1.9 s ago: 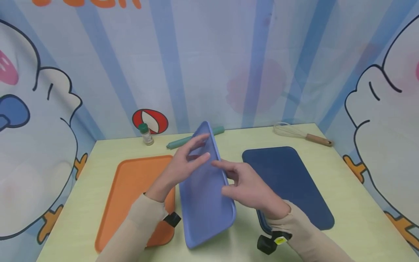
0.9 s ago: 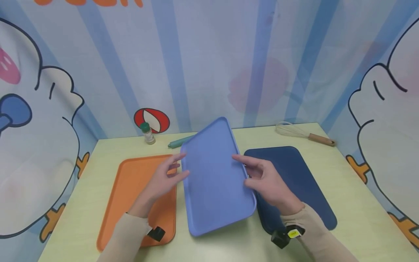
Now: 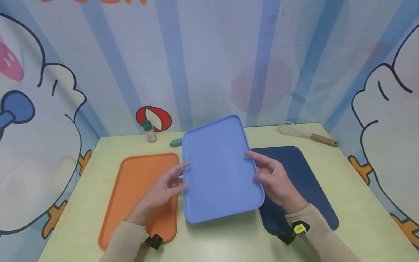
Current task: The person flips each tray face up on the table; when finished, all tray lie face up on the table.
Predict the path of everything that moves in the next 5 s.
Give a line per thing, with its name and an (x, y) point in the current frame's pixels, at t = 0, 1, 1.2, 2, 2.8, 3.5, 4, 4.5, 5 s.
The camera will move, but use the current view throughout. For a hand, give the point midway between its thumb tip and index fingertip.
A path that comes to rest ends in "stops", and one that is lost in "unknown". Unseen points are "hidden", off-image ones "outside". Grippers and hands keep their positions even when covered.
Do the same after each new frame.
light blue tray: (220, 170) (218, 171) (218, 171) (218, 177) (216, 182) (215, 185) (216, 186) stops
right hand: (245, 162) (245, 168) (245, 169) (245, 177) (242, 181) (242, 184) (241, 185) stops

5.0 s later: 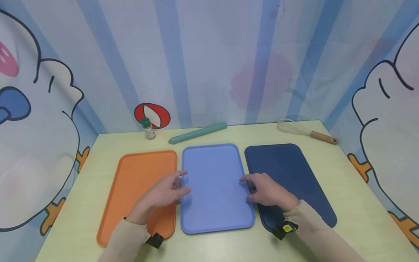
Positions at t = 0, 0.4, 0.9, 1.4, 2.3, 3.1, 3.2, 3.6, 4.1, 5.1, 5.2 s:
left hand: (190, 176) (190, 176) (191, 172) (208, 171) (243, 171) (261, 167) (263, 168) (266, 169) (264, 172) (262, 169) (261, 167)
right hand: (240, 185) (240, 186) (241, 184) (254, 174) (289, 173) (305, 179) stops

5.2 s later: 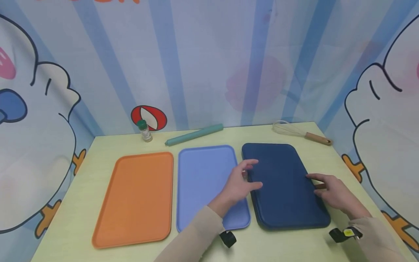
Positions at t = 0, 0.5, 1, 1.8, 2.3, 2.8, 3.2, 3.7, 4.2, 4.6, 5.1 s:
left hand: (256, 168) (251, 163) (253, 162) (256, 159) (258, 158) (263, 156) (266, 155) (267, 152) (268, 149) (271, 149) (272, 148)
right hand: (302, 180) (301, 180) (295, 177) (266, 179) (255, 192) (265, 190) (268, 193) (269, 190) (269, 185) (273, 184) (276, 180)

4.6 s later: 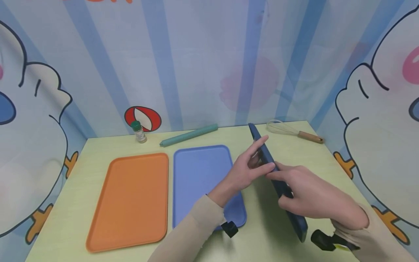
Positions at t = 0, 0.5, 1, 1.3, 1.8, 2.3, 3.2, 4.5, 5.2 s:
dark navy tray: (276, 180) (278, 182) (280, 183) (278, 183) (277, 176) (275, 168) (274, 160) (271, 163) (271, 167)
left hand: (265, 147) (266, 147) (265, 145) (264, 145) (250, 146) (234, 156) (236, 166) (235, 166) (237, 169)
right hand: (267, 182) (271, 178) (279, 172) (283, 168) (287, 161) (291, 156) (298, 151) (291, 161) (290, 168)

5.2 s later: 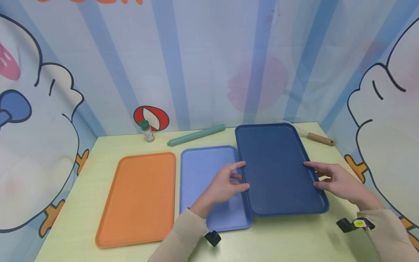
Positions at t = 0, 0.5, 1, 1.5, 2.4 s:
dark navy tray: (280, 169) (282, 172) (282, 174) (283, 177) (282, 179)
left hand: (244, 170) (247, 173) (249, 175) (251, 178) (252, 178)
right hand: (299, 170) (300, 173) (301, 178) (303, 180) (303, 180)

